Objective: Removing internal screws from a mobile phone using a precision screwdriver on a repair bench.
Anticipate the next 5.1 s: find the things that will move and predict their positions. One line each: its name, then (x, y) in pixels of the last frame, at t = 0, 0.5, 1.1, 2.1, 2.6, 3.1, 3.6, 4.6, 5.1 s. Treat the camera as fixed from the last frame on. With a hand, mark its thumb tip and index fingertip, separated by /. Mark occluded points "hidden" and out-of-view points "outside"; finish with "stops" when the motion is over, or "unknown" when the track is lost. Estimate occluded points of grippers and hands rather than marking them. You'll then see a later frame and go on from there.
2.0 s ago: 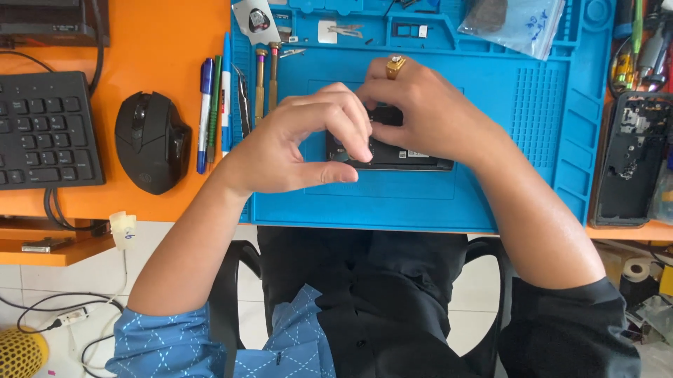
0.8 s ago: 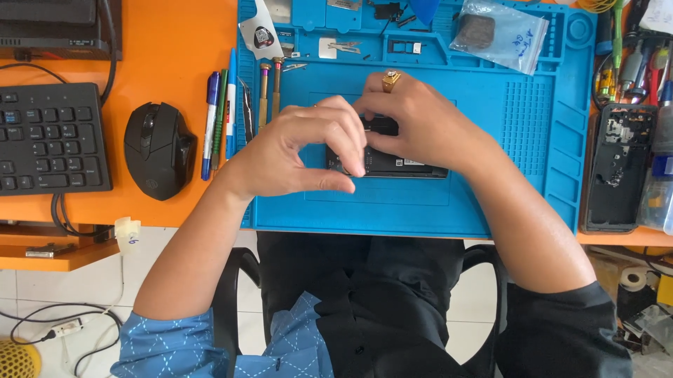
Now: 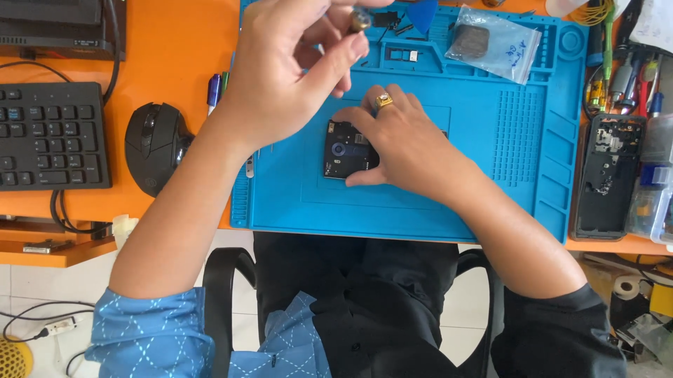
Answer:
black smartphone with back cover removed: (383, 152) (406, 131) (403, 69) (395, 134) (393, 139) stops
gold precision screwdriver: (354, 25) (335, 53) (332, 49) (341, 47) (345, 46) (348, 38) (340, 54) (340, 66) (351, 68)
left hand: (363, 39)/(382, 4) (363, 49)/(368, 33) (373, 68)/(372, 46) (333, 16)/(348, 30) (362, 46)/(358, 49) (365, 54)/outside (358, 75)/(353, 17) (358, 78)/(357, 44) (360, 84)/(376, 48)
right hand: (349, 187)/(338, 116) (379, 121)/(384, 104) (437, 48)/(456, 13) (409, 113)/(393, 101) (391, 121)/(385, 105) (383, 112)/(370, 104) (378, 115)/(373, 106) (373, 116)/(365, 103) (373, 116)/(365, 103)

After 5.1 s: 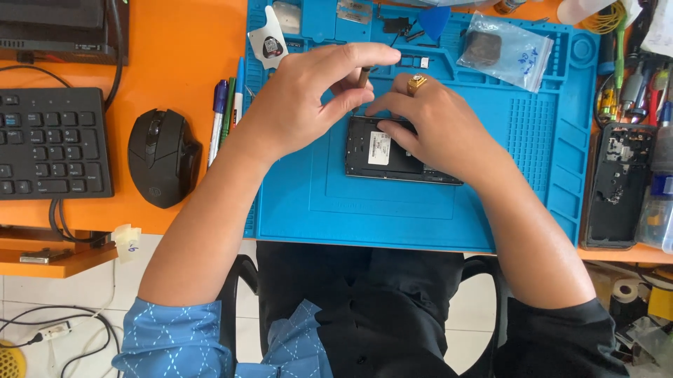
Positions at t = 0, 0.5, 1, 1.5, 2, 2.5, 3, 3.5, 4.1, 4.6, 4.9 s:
gold precision screwdriver: (364, 78) (362, 75) (360, 77) (341, 49) (317, 26) (322, 34) (340, 50) (363, 75) (367, 78) (385, 89) (384, 87)
left hand: (372, 93)/(391, 59) (366, 88)/(393, 44) (360, 103)/(382, 47) (347, 63)/(348, 46) (333, 41)/(331, 29) (337, 53)/(338, 39) (352, 69)/(356, 29) (372, 98)/(365, 65) (375, 103)/(381, 46) (380, 100)/(408, 60) (377, 101)/(409, 60)
right hand: (382, 125)/(373, 111) (382, 126)/(371, 111) (382, 124)/(372, 109) (381, 123)/(371, 110) (384, 120)/(379, 115) (430, 316)/(419, 300) (484, 271)/(483, 276) (385, 123)/(382, 108) (378, 125)/(376, 111) (381, 123)/(380, 116) (379, 123)/(378, 110)

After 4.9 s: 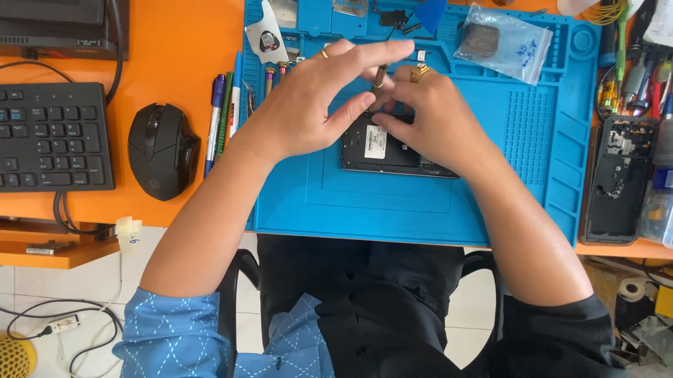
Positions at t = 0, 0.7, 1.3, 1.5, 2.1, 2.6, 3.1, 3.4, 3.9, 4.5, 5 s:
gold precision screwdriver: (379, 80) (361, 56) (328, 35) (334, 42) (371, 90) (384, 101) (380, 99) (380, 96) (353, 50) (345, 43) (345, 88)
left hand: (373, 94)/(402, 51) (370, 77)/(368, 21) (337, 46)/(333, 41) (347, 58)/(338, 38) (373, 113)/(391, 64) (382, 110)/(409, 88) (379, 113)/(406, 78) (378, 110)/(407, 68) (359, 67)/(362, 37) (356, 61)/(353, 41) (353, 110)/(352, 48)
right hand: (377, 117)/(375, 103) (377, 118)/(375, 109) (378, 117)/(374, 109) (378, 117)/(374, 110) (380, 118)/(390, 117) (375, 113)/(376, 104) (377, 115)/(379, 108) (376, 117)/(382, 112) (378, 118)/(373, 109) stops

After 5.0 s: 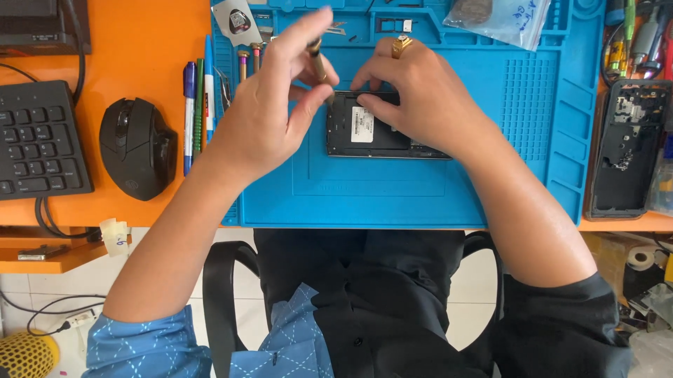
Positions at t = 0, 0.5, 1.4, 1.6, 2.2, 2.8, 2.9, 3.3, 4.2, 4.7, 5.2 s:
gold precision screwdriver: (320, 67) (313, 80) (324, 88) (323, 91) (320, 33) (320, 29) (290, 41) (317, 90) (331, 107) (329, 98) (330, 101)
left hand: (332, 91)/(321, 20) (326, 100)/(317, 47) (330, 100)/(333, 59) (329, 105)/(333, 65) (335, 52)/(332, 34) (334, 45)/(332, 32) (317, 62)/(309, 50) (333, 116)/(321, 55) (335, 126)/(347, 83) (334, 115)/(344, 70) (334, 122)/(343, 68)

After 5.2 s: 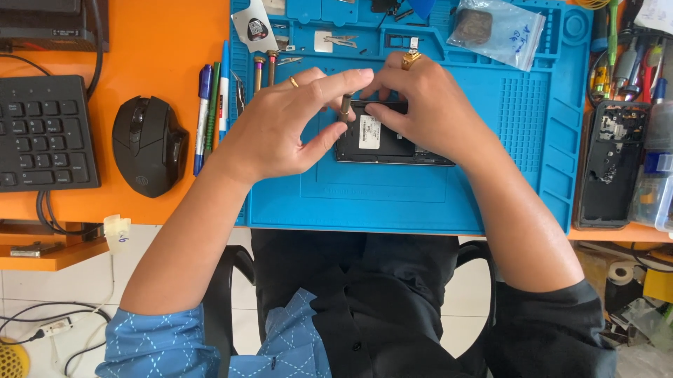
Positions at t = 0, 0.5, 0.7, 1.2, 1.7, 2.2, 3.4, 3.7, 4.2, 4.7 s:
gold precision screwdriver: (345, 107) (294, 52) (291, 46) (279, 48) (336, 115) (343, 126) (341, 130) (342, 134) (344, 139) (347, 140)
left hand: (345, 128)/(361, 77) (315, 60)/(309, 55) (308, 54)/(306, 52) (301, 54)/(299, 48) (347, 139)/(351, 90) (350, 142)/(359, 103) (361, 148)/(359, 114) (361, 148)/(365, 119) (360, 144)/(372, 120) (360, 144)/(378, 118)

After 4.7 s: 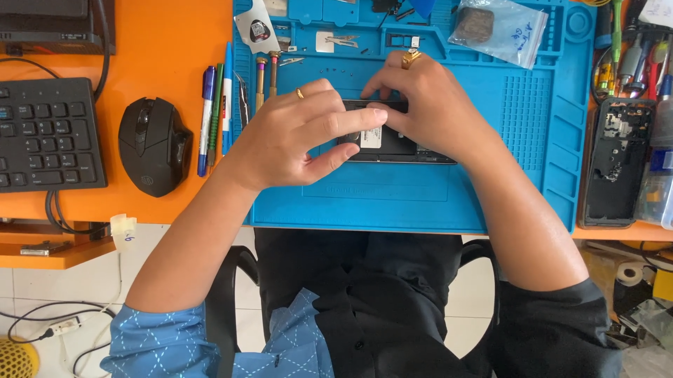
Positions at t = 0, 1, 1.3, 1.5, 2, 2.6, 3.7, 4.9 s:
gold precision screwdriver: (347, 139) (274, 41) (271, 38) (258, 35) (258, 33) (257, 33) (288, 42) (342, 136)
left hand: (360, 143)/(377, 117) (296, 53)/(286, 44) (292, 50)/(286, 44) (286, 43)/(275, 29) (286, 42)/(276, 34) (283, 40)/(276, 34) (305, 54)/(301, 44) (347, 147)/(374, 124)

